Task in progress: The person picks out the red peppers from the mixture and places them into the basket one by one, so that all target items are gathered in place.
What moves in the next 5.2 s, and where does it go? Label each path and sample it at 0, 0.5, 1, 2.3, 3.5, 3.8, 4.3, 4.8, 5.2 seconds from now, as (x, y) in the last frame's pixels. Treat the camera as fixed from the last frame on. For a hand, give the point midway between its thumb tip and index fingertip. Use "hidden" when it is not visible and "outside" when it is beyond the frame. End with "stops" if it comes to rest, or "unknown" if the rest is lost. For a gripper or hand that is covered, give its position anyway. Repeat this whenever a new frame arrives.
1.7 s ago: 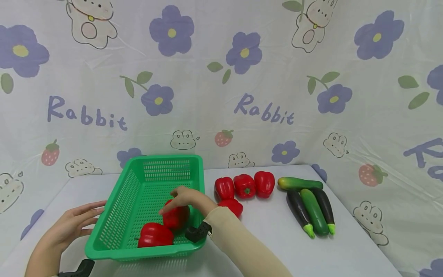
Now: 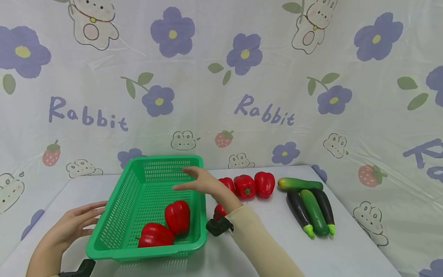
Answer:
right hand: (187, 174) (197, 170) (209, 167) (246, 165) (267, 172) (267, 176) stops

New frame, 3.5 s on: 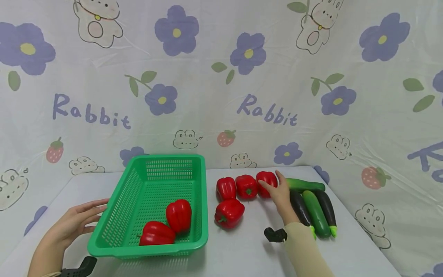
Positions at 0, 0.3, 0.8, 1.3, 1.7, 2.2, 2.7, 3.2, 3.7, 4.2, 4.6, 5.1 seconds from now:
red bell pepper: (267, 184) (267, 184) (267, 184) (266, 185) (268, 184) (267, 179) (262, 173) (259, 167) (249, 165) (239, 162) (228, 159) (214, 158)
right hand: (269, 173) (269, 176) (269, 178) (269, 178) (270, 177) (270, 172) (266, 167) (262, 162) unknown

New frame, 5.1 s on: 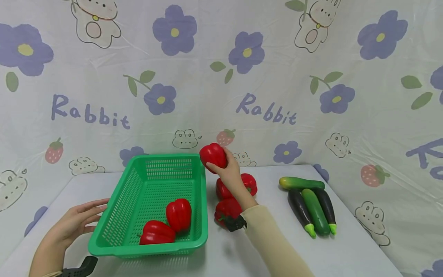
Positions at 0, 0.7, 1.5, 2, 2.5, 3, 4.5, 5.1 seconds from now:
red bell pepper: (213, 158) (199, 157) (184, 163) (170, 172) (160, 183) (151, 194) (148, 210) (150, 212)
right hand: (220, 153) (207, 154) (192, 158) (181, 166) (170, 176) (162, 186) (159, 201) (158, 198)

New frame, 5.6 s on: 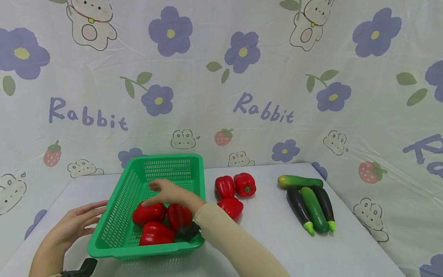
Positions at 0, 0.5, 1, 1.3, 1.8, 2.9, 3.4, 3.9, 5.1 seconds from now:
right hand: (157, 189) (166, 182) (178, 174) (188, 169) (206, 164) (240, 163) (247, 170) (248, 175) (247, 176)

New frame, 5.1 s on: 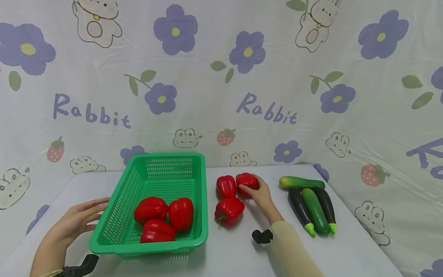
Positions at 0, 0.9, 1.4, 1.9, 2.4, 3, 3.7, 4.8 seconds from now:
red bell pepper: (247, 185) (249, 174) (245, 169) (236, 165) (230, 163) (220, 159) (206, 158) (187, 162)
right hand: (249, 176) (251, 167) (247, 163) (239, 160) (232, 157) (224, 154) (211, 151) (193, 155)

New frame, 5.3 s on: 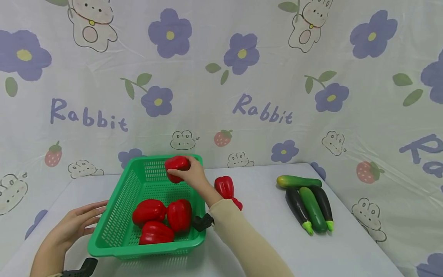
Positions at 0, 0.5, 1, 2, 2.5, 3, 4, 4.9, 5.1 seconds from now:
red bell pepper: (178, 168) (177, 176) (176, 183) (178, 192) stops
right hand: (184, 161) (183, 167) (183, 174) (186, 181) (184, 185) (182, 183) (184, 170) (205, 163) (210, 163)

